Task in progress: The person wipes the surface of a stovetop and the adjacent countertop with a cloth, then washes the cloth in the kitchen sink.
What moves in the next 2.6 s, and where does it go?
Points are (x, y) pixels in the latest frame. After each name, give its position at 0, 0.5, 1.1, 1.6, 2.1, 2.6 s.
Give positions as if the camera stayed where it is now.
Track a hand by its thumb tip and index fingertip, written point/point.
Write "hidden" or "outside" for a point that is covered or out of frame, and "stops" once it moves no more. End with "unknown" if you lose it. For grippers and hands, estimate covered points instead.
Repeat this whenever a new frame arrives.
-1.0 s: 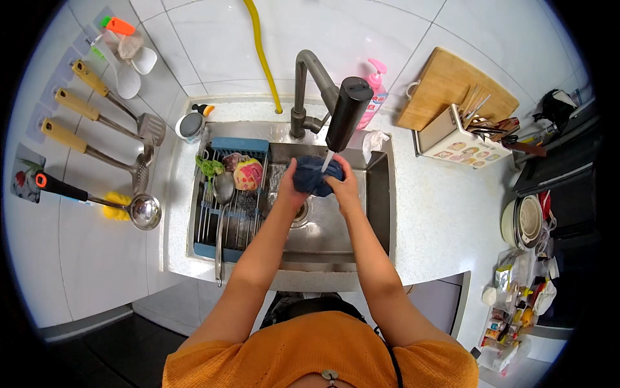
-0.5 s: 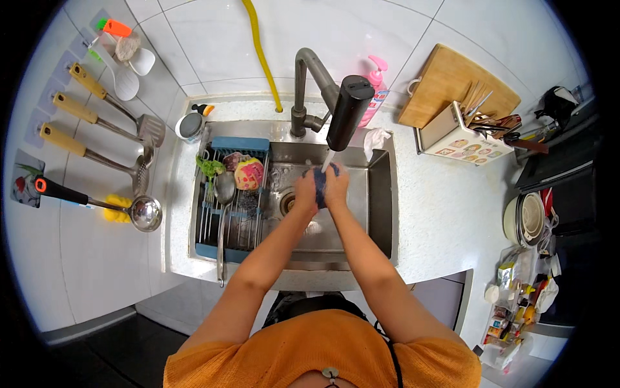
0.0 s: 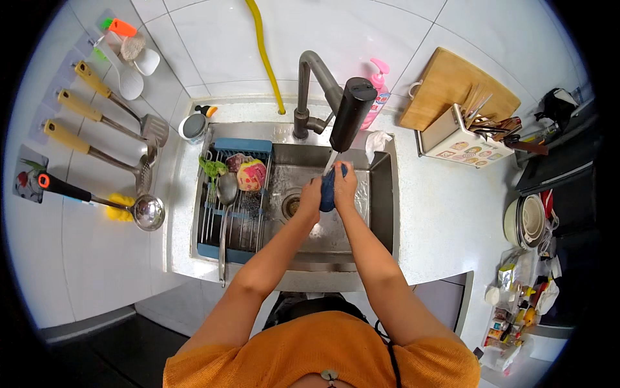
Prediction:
dark blue cloth: (328, 189) (316, 179) (321, 180) (318, 180) (327, 189) (319, 187)
left hand: (312, 176)/(318, 179) (288, 167)/(307, 165) (310, 157)/(314, 158) (312, 163)/(318, 164) (313, 179)/(316, 180) (298, 175)/(299, 171)
right hand: (335, 163)/(335, 163) (337, 154)/(331, 155) (321, 179)/(332, 169) (324, 165)/(320, 165) (341, 157)/(338, 163) (343, 173)/(332, 177)

